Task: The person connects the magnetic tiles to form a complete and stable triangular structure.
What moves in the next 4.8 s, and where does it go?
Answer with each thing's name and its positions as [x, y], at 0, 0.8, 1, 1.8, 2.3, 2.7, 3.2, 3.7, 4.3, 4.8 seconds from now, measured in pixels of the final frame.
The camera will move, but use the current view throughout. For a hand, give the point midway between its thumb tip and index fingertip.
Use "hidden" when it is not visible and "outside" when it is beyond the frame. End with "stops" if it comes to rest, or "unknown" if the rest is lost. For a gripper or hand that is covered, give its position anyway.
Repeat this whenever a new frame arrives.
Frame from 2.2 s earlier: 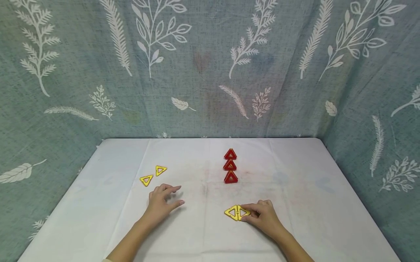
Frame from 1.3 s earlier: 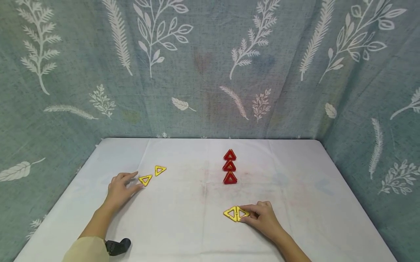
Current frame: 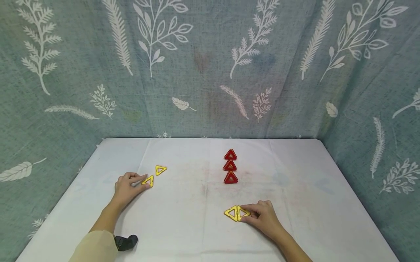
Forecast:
yellow and red triangular magnetic tile: [149, 181] [155, 186] [160, 186] [172, 189] [181, 190] [188, 191] [197, 193] [206, 193] [217, 196] [224, 202]
left hand: [141, 180] [147, 186] [151, 187] [164, 189] [173, 189] [181, 190] [189, 192] [198, 191] [208, 195] [215, 200]

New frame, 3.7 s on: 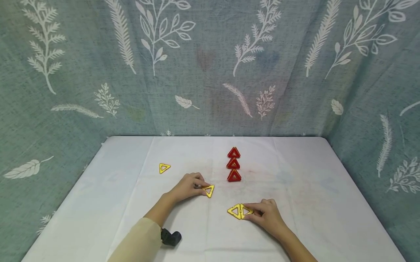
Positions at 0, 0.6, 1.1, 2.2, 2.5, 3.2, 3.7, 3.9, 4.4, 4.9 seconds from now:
yellow and red triangular magnetic tile: [209, 191] [220, 194] [227, 200] [229, 204] stops
left hand: [202, 190] [211, 193] [218, 198] [219, 201] [214, 197] [185, 168] [158, 165] [152, 164] [153, 166] [159, 166]

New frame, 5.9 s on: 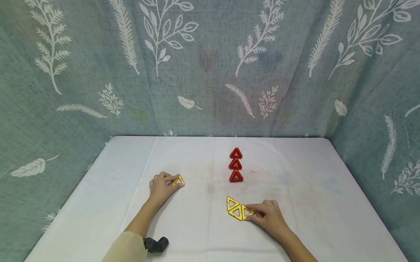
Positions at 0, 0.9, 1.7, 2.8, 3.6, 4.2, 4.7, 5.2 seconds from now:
yellow and red triangular magnetic tile: [178, 181] [188, 190] [201, 199] [218, 210] [230, 213] [230, 213] [232, 216] [231, 218]
left hand: [173, 179] [183, 189] [197, 198] [214, 210] [224, 211] [224, 214] [223, 209] [224, 196]

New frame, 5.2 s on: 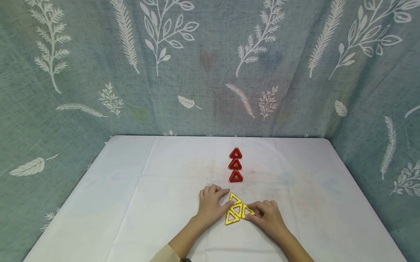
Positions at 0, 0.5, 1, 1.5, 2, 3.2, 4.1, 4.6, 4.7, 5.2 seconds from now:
yellow and red triangular magnetic tile: [234, 199] [233, 199] [233, 201] [233, 201] [236, 205] [234, 211] stops
joined pair of yellow and red magnetic triangles: [242, 211] [241, 210] [241, 210] [240, 210] [240, 210] [236, 217] stops
left hand: [224, 196] [225, 198] [224, 203] [223, 205] [225, 206] [219, 214] [212, 212] [211, 211] [212, 211] [221, 212]

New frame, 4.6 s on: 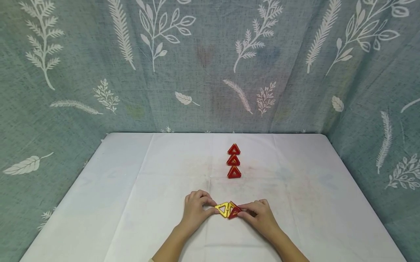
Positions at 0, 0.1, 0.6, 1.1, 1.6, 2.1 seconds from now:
yellow and red triangular magnetic tile: [233, 206] [233, 205] [233, 206] [233, 205] [234, 199] [235, 189]
yellow and red triangular magnetic tile: [222, 210] [223, 209] [230, 209] [230, 208] [231, 201] [232, 191]
joined pair of yellow and red magnetic triangles: [234, 211] [234, 211] [235, 211] [234, 209] [234, 202] [235, 192]
left hand: [210, 208] [210, 207] [219, 208] [220, 209] [220, 202] [221, 193]
right hand: [230, 210] [230, 210] [230, 210] [230, 211] [230, 204] [231, 194]

